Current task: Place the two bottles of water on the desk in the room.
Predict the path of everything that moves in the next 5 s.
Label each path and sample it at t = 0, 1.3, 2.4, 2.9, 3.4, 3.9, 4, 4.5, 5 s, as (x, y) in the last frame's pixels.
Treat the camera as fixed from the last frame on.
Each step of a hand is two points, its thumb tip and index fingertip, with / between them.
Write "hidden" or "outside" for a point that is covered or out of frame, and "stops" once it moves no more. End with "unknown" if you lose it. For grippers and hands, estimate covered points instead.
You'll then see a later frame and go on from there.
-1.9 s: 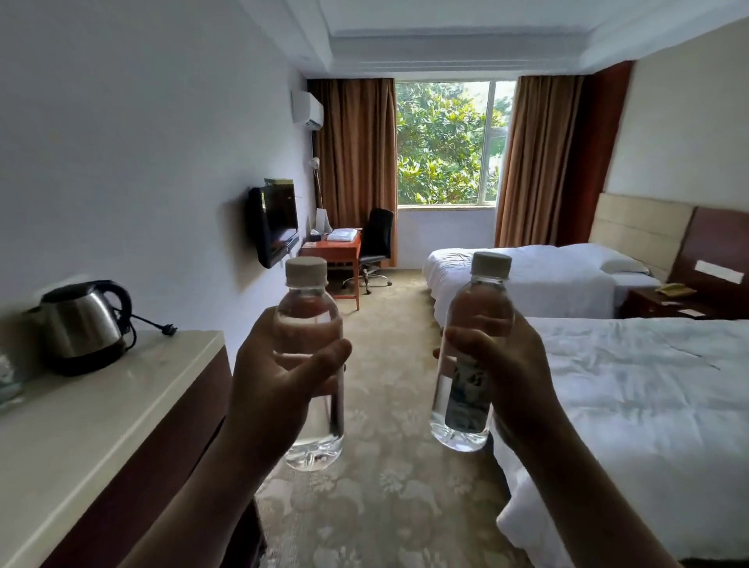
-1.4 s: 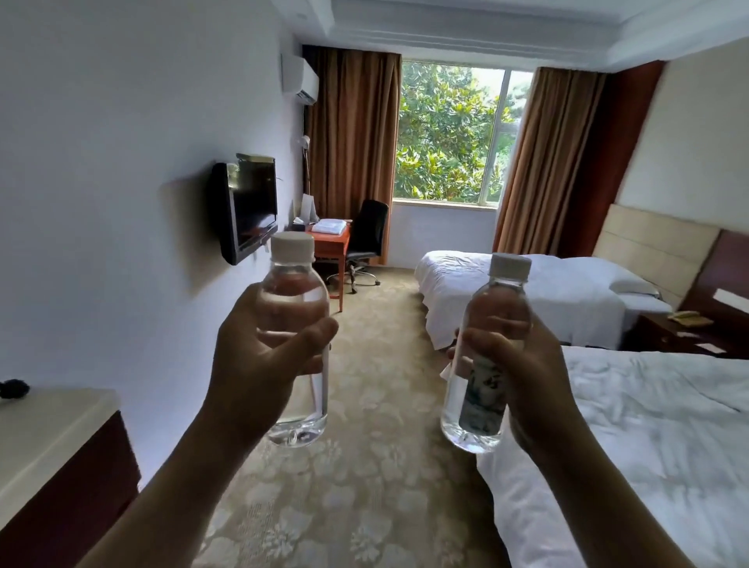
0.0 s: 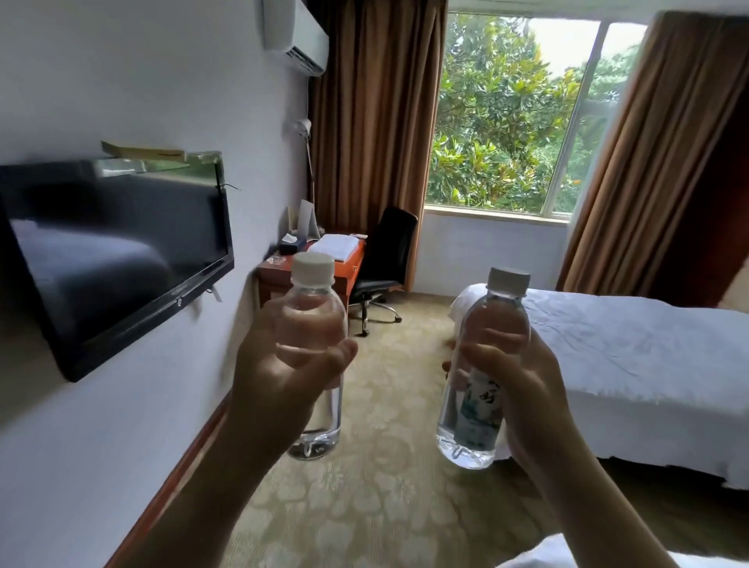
clear water bottle with white cap: (311, 357) (368, 211) (359, 190) (326, 197) (312, 227) (307, 253) (307, 254) (298, 259) (284, 261)
clear water bottle with white cap: (485, 370) (411, 205) (382, 184) (344, 190) (316, 224) (310, 249) (310, 249) (305, 255) (289, 255)
left hand: (352, 349)/(328, 303) (381, 207)/(375, 201) (367, 185)/(361, 182) (333, 196)/(326, 190) (318, 227)/(308, 223) (313, 253)/(303, 251) (312, 255)/(303, 251) (306, 261)/(298, 257) (293, 264)/(283, 263)
right hand: (468, 354)/(466, 322) (406, 204)/(407, 199) (379, 184)/(377, 182) (341, 192)/(339, 190) (317, 225)/(312, 224) (313, 250)/(306, 247) (313, 250)/(306, 248) (309, 258)/(304, 253) (295, 259)/(289, 256)

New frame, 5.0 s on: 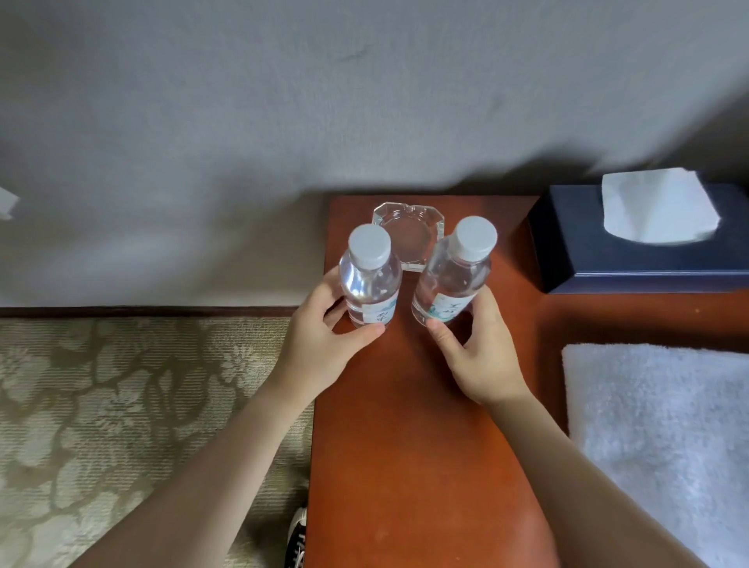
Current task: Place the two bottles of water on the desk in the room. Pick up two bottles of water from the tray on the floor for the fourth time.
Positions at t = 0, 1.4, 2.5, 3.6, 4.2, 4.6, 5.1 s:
left hand: (374, 331)/(354, 281) (343, 310)/(302, 251) unknown
right hand: (427, 320)/(449, 279) (450, 299)/(539, 228) unknown

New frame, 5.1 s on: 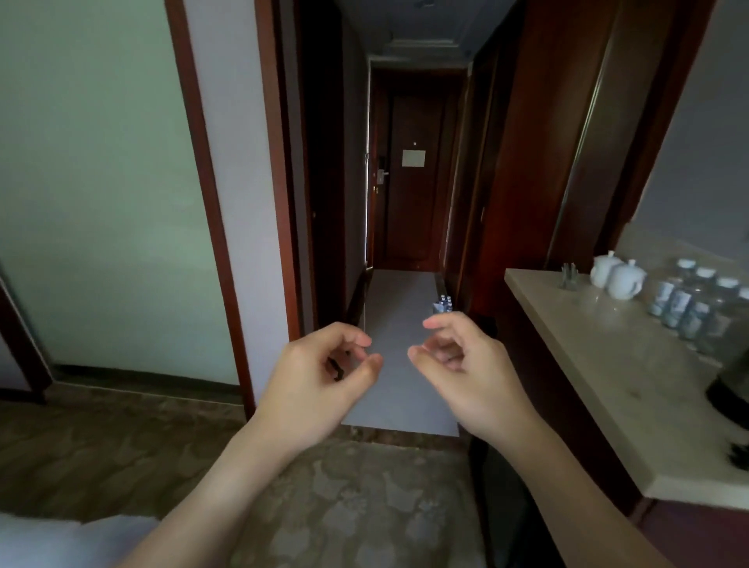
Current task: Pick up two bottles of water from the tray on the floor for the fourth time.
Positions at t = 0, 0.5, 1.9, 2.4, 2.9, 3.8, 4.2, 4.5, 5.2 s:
clear water bottle with white cap: hidden hidden hidden hidden hidden (442, 285) (442, 285) (442, 285) (441, 301)
left hand: (378, 356)/(376, 345) (406, 223)/(405, 216) (410, 180)/(409, 177) (414, 172)/(412, 171) (415, 177)/(415, 173) (445, 202)/(446, 203) (447, 237)/(449, 241) (442, 271)/(445, 272) (439, 300)/(443, 300)
right hand: (409, 349)/(418, 324) (420, 231)/(428, 224) (418, 179)/(422, 176) (421, 171)/(424, 169) (421, 176)/(424, 173) (450, 204)/(453, 204) (447, 239)/(450, 241) (442, 276)/(446, 278) (437, 301)/(443, 302)

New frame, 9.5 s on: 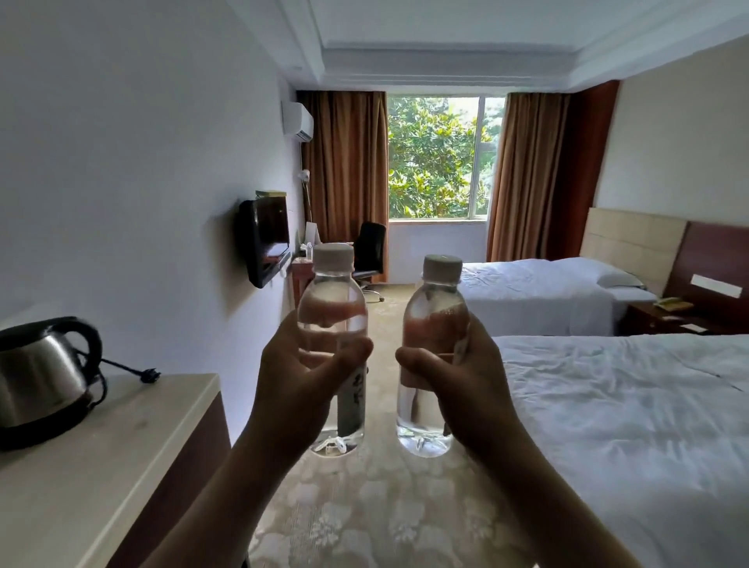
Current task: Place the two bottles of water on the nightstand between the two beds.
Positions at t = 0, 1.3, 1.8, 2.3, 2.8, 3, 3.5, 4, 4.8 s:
clear water bottle with white cap: (334, 350) (395, 218) (394, 205) (411, 200) (444, 198) (462, 196) (516, 203) (563, 201) (642, 208)
clear water bottle with white cap: (433, 356) (421, 223) (412, 210) (424, 202) (459, 202) (476, 200) (525, 207) (575, 205) (651, 213)
left hand: (364, 339)/(353, 315) (401, 214)/(398, 213) (399, 203)/(397, 203) (416, 197)/(413, 198) (447, 196)/(448, 196) (464, 195)/(467, 193) (518, 204)/(521, 200) (565, 202)/(569, 199) (645, 209)/(646, 206)
right hand: (391, 353)/(417, 331) (412, 221)/(418, 217) (406, 207)/(411, 206) (418, 201)/(423, 199) (454, 200)/(460, 198) (471, 199)/(477, 197) (522, 206)/(528, 204) (570, 203)/(578, 203) (647, 212)/(655, 211)

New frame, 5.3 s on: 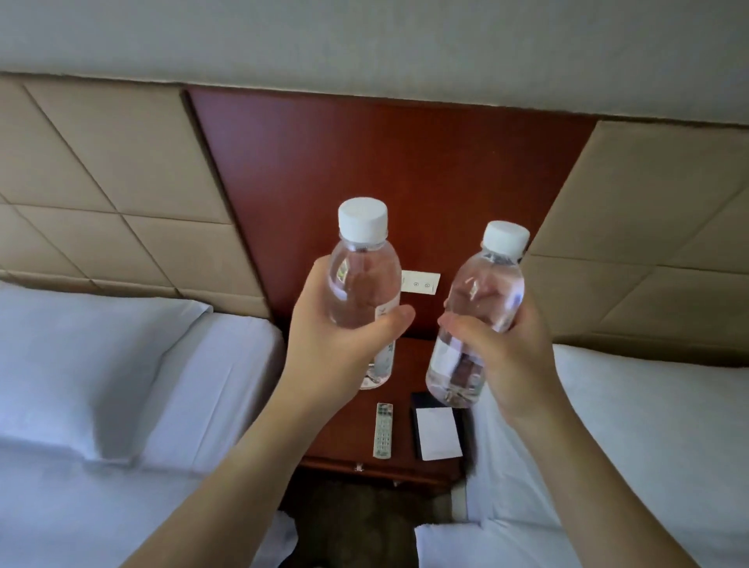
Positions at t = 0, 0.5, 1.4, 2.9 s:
clear water bottle with white cap: (365, 295) (382, 282) (380, 355) (386, 329)
clear water bottle with white cap: (476, 317) (423, 304) (413, 364) (407, 330)
left hand: (405, 314)/(375, 265) (399, 296)/(385, 270) (385, 369)/(382, 346) (386, 349)/(387, 336)
right hand: (441, 322)/(462, 285) (402, 307)/(417, 297) (400, 376)/(409, 358) (390, 345)/(402, 332)

